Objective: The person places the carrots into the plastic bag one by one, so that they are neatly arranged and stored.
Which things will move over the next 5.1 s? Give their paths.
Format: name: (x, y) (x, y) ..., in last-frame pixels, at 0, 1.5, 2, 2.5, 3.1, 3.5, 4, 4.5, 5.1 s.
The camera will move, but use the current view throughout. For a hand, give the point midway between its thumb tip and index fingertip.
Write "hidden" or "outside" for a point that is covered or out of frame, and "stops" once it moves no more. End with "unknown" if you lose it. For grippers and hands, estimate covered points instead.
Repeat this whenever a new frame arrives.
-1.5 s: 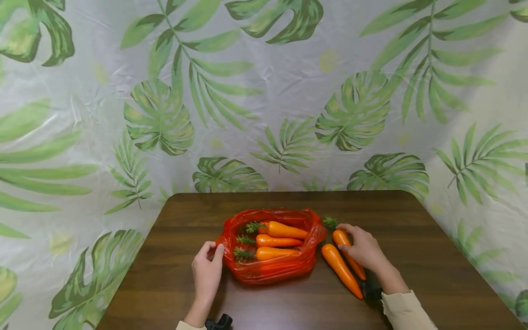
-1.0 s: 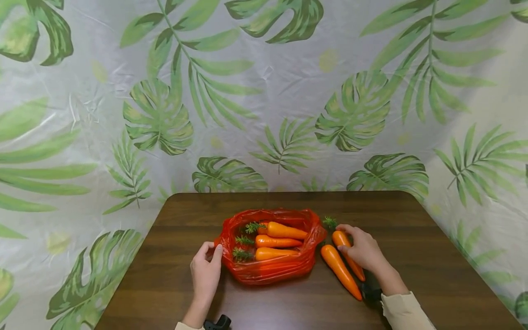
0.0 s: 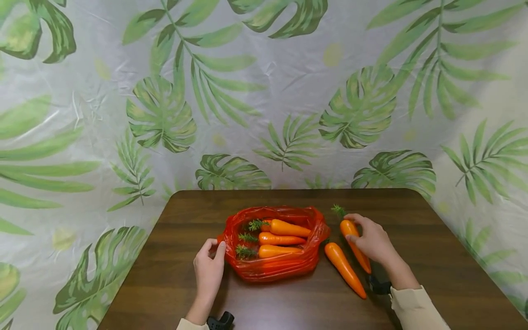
orange carrot with green top: (355, 242) (353, 228) (346, 224) (336, 222) (322, 216) (309, 213) (297, 213) (287, 220) (286, 232)
right hand: (348, 225) (348, 211) (341, 207) (330, 205) (317, 200) (304, 197) (291, 200) (280, 217) (280, 231)

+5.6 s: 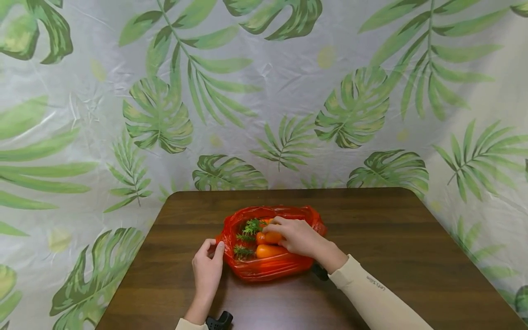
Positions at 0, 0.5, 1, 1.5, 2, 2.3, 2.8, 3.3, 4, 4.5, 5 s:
right hand: (274, 236) (277, 237) (285, 229) (306, 220) (322, 225) (328, 231) (331, 239) (330, 243) (338, 241) stops

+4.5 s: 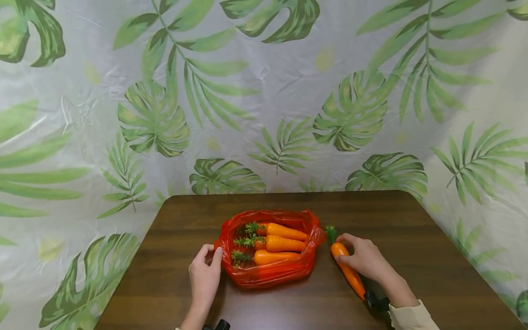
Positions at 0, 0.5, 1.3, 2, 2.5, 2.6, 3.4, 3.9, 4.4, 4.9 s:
orange carrot with green top: (347, 268) (348, 267) (349, 260) (349, 253) (346, 245) (345, 243) (333, 227) (319, 219) (301, 218) (288, 224)
right hand: (338, 249) (339, 247) (341, 239) (343, 233) (340, 226) (339, 224) (329, 208) (317, 202) (298, 204) (286, 214)

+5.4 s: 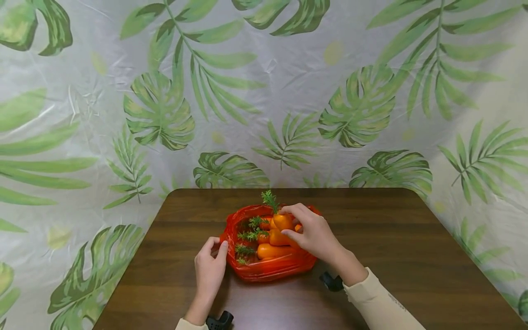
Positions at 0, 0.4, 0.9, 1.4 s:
orange carrot with green top: (289, 229) (286, 238) (283, 244) (283, 247)
right hand: (284, 223) (280, 231) (277, 242) (277, 249)

